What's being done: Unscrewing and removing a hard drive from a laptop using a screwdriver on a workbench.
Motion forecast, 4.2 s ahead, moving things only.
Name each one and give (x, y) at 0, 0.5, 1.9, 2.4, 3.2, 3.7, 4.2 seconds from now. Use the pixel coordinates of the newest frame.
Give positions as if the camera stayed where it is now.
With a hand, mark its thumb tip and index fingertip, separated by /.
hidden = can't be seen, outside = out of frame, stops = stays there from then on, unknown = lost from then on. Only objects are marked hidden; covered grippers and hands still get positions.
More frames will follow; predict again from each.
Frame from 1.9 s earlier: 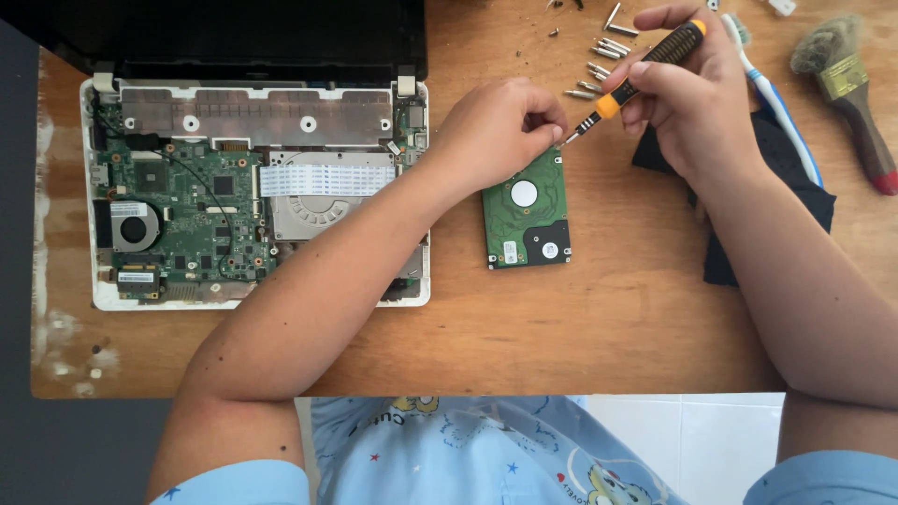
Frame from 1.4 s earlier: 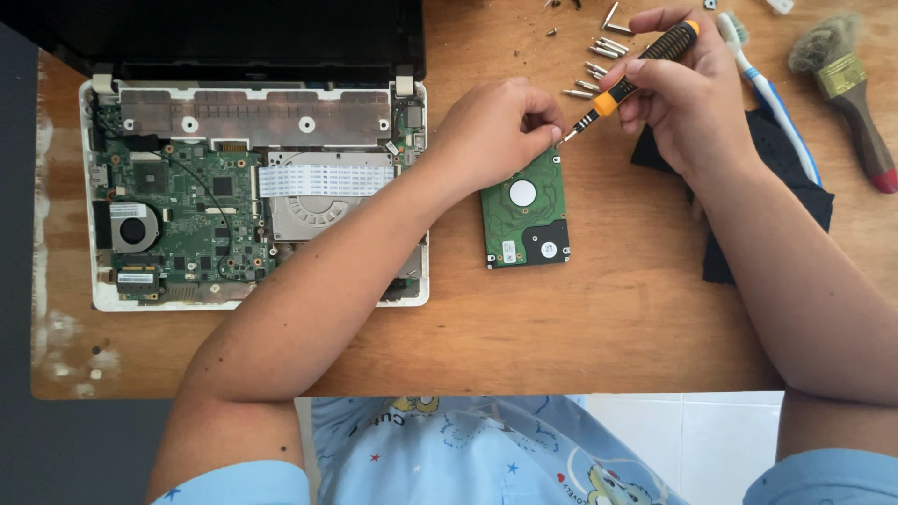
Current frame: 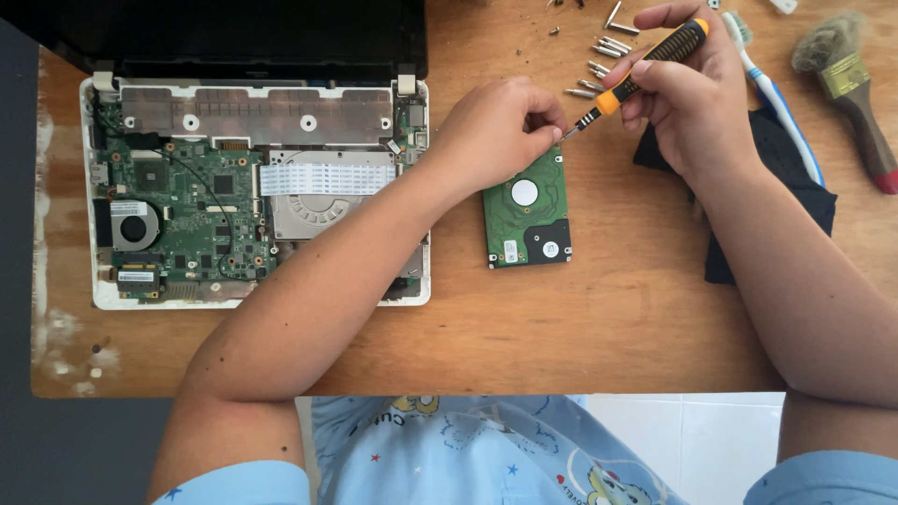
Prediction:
right hand: (632, 72)/(646, 27) (634, 78)/(646, 28) (641, 91)/(647, 22) (641, 96)/(649, 23) (643, 102)/(650, 27) (643, 108)/(645, 29) (639, 111)/(642, 33)

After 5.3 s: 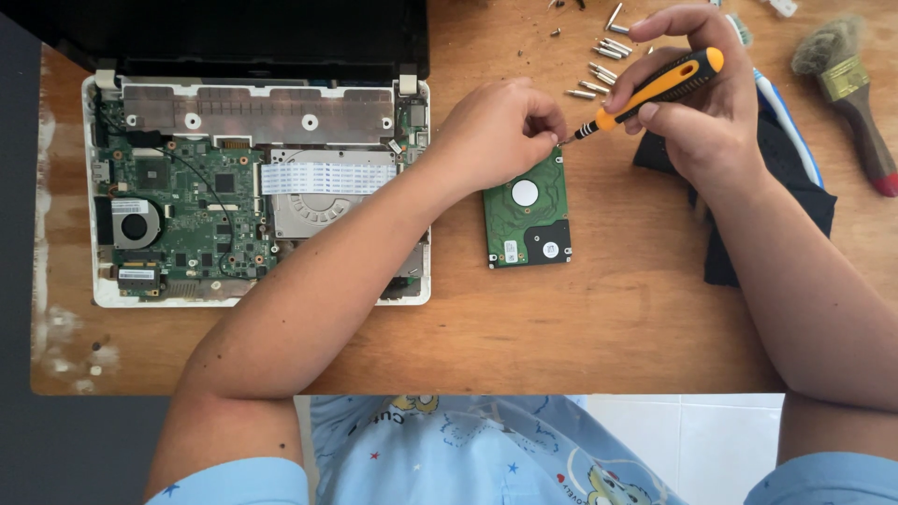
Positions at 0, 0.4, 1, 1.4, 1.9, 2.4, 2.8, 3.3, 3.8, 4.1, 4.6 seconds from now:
orange and black screwdriver: (643, 94) (642, 95) (625, 112) (636, 112) (632, 112) (632, 112) (633, 111) (634, 112) (635, 111) (638, 100) (642, 93)
right hand: (642, 119)/(642, 39) (634, 119)/(642, 39) (598, 113)/(623, 56) (614, 108)/(643, 54) (612, 110)/(635, 55) (612, 110)/(633, 54) (615, 104)/(641, 53) (614, 106)/(642, 56) (616, 107)/(642, 55) (625, 95)/(650, 43) (636, 92)/(658, 34)

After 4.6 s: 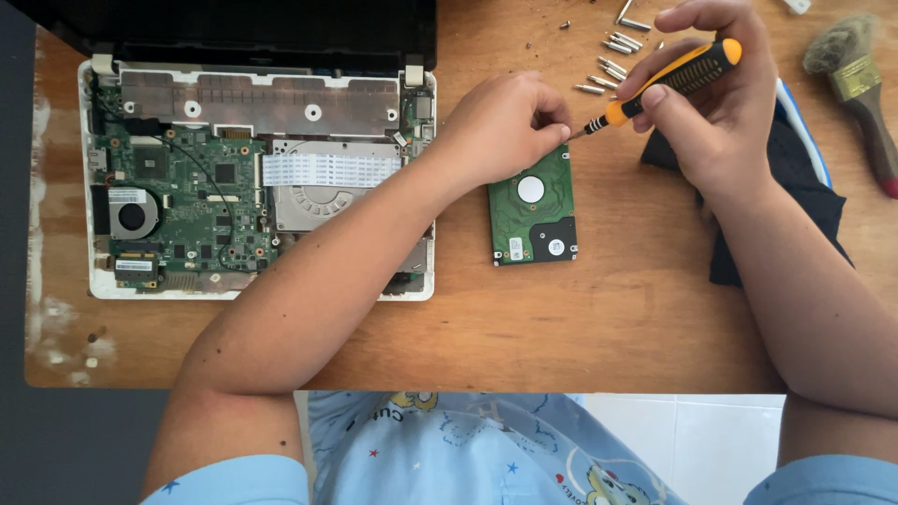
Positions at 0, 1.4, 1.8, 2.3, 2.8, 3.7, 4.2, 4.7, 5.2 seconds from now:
orange and black screwdriver: (654, 90) (686, 68) (652, 151) (749, 155) (710, 71) (636, 84) (633, 84) stops
left hand: (565, 129)/(565, 135) (563, 133)/(564, 134) (562, 133)/(564, 138) (560, 126)/(563, 134) (546, 144)/(562, 143) stops
right hand: (648, 89)/(672, 29) (672, 54)/(706, 22) (641, 172)/(618, 129) (746, 106)/(718, 115) (691, 57)/outside (606, 84)/outside (605, 82)/outside (600, 81)/outside (600, 85)/outside

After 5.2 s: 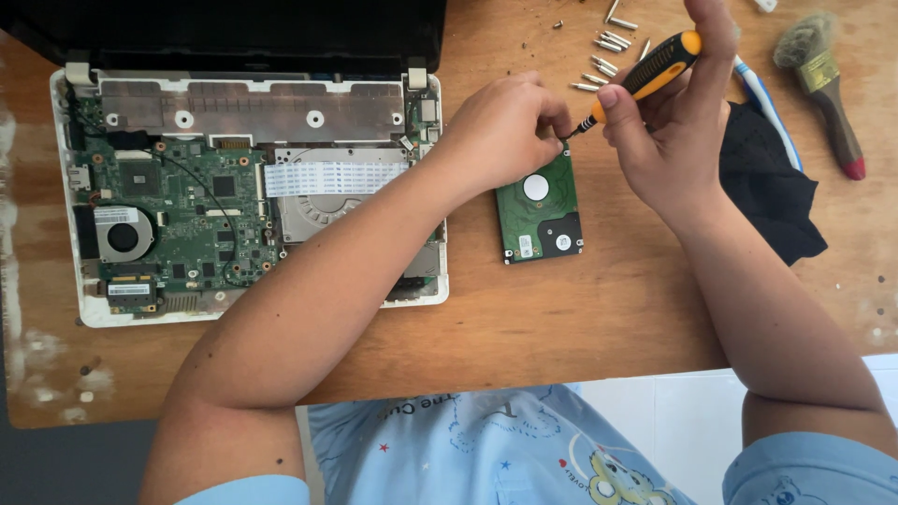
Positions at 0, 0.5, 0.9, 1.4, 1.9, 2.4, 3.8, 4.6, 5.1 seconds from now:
orange and black screwdriver: (636, 84) (632, 86) (631, 90) (640, 98) (630, 106) (639, 107) (629, 101) (623, 98) (635, 92)
right hand: (605, 84)/(693, 1) (597, 94)/(699, 3) (654, 83)/(685, 10) (618, 97)/(694, 18) (613, 111)/(663, 50) (647, 108)/(675, 62) (646, 100)/(668, 50) (608, 99)/(659, 43) (641, 83)/(680, 29)

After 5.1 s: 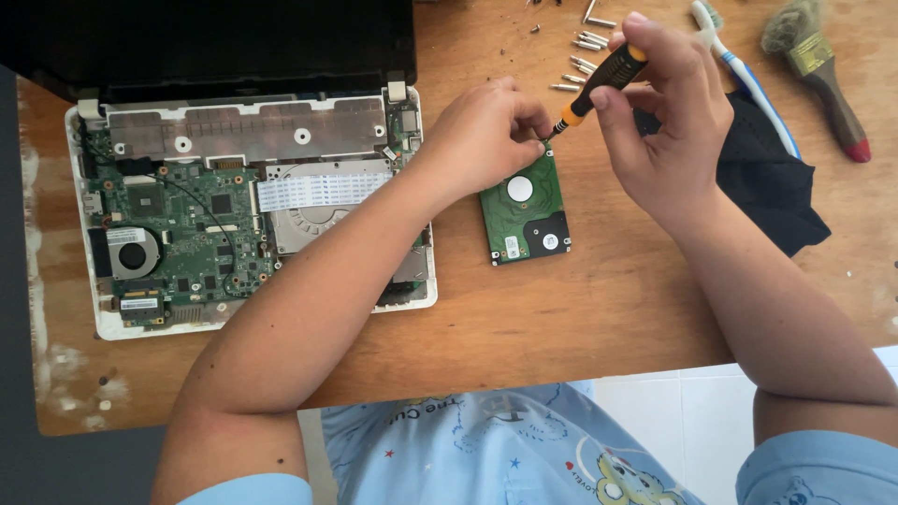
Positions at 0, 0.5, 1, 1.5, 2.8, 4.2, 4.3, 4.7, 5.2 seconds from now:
left hand: (530, 142)/(545, 139) (530, 141)/(545, 139) (532, 144)/(544, 140) (534, 146)/(544, 141) (537, 140)/(558, 122) (575, 118)/(587, 101) (571, 115)/(589, 97) (579, 122)/(575, 109) (566, 112)/(588, 98)
right hand: (604, 81)/(632, 26) (583, 107)/(625, 37) (592, 103)/(641, 33) (587, 104)/(633, 38) (617, 104)/(656, 33) (621, 89)/(630, 36) (612, 87)/(632, 34) (585, 108)/(628, 47) (601, 94)/(625, 34)

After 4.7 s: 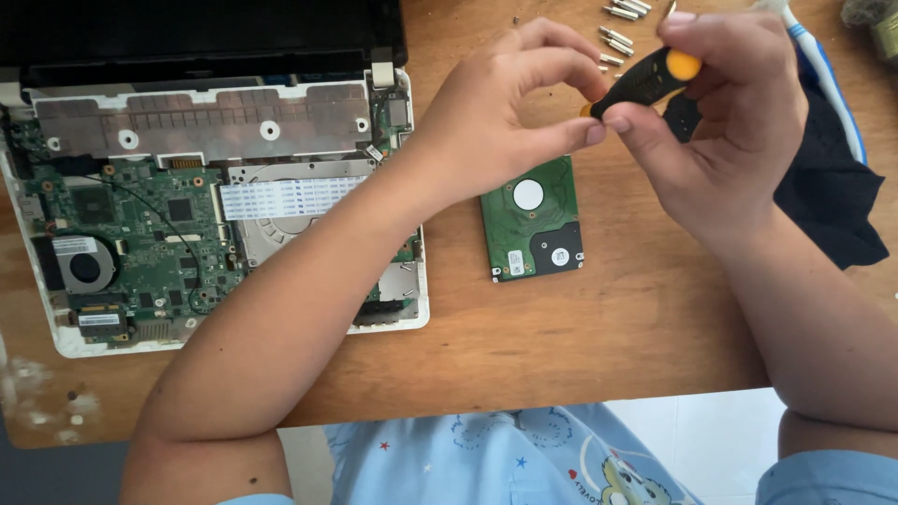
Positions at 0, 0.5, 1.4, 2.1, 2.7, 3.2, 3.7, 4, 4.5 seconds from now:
orange and black screwdriver: (631, 90) (632, 81) (632, 85) (631, 86) (639, 91) (639, 87) (625, 92) (657, 73) (630, 87)
left hand: (605, 128)/(601, 110) (590, 111)/(619, 93) (545, 150)/(554, 141) (542, 147)/(554, 140) (540, 147)/(562, 135) (542, 147)/(563, 135) (541, 148)/(563, 133) (538, 147)/(554, 137) (544, 150)/(554, 136)
right hand: (615, 113)/(680, 34) (637, 96)/(679, 20) (643, 97)/(698, 30) (642, 100)/(699, 28) (612, 101)/(716, 42) (628, 94)/(697, 27) (610, 132)/(677, 28) (628, 99)/(746, 0) (606, 115)/(692, 16)

